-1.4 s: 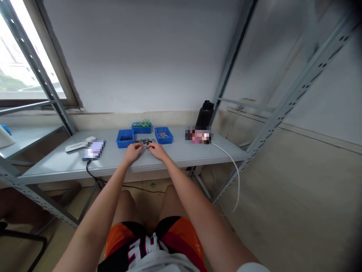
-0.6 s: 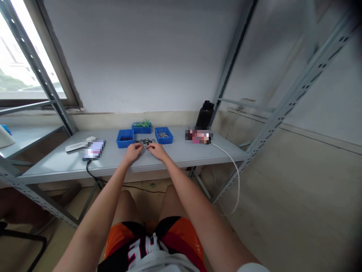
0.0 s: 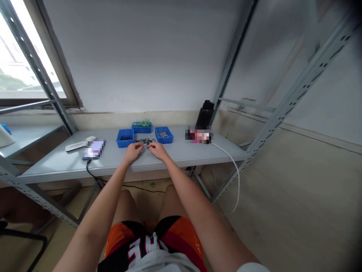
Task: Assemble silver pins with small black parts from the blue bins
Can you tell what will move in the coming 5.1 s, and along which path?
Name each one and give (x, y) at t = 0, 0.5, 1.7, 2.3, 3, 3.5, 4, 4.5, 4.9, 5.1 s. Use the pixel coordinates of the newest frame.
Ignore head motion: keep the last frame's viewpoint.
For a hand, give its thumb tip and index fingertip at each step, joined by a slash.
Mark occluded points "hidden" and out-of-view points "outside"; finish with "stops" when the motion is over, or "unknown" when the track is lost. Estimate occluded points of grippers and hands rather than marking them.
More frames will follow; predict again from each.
right hand: (149, 147)/(146, 149) (151, 146)/(147, 146) (151, 146)/(148, 146) (151, 146)/(148, 147) (151, 146)/(147, 146) (152, 144)/(149, 140) (150, 145)/(148, 145) stops

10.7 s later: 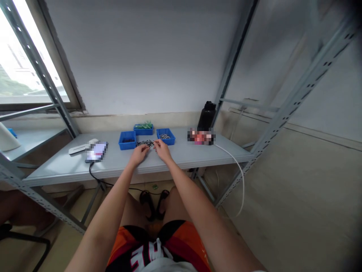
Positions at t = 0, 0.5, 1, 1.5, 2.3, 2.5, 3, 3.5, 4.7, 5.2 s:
silver pin: (154, 143) (149, 148) (154, 144) (156, 143) (150, 149) (150, 147) (151, 148) (153, 148) (149, 147) (149, 148)
left hand: (148, 149)/(150, 151) (145, 145)/(146, 146) (147, 147)/(148, 150) (146, 147)/(148, 148) (142, 147)/(144, 146) (142, 147)/(144, 146) (142, 147)/(144, 146) (142, 147)/(144, 147) (147, 147)/(148, 148) (147, 147)/(149, 147)
right hand: (154, 143)/(153, 144) (150, 150)/(148, 151) (154, 144)/(153, 143) (158, 143)/(155, 144) (150, 151)/(149, 150) (151, 150)/(150, 147) (152, 150)/(152, 150) (155, 149)/(154, 149) (150, 149)/(148, 150) (149, 149)/(148, 151)

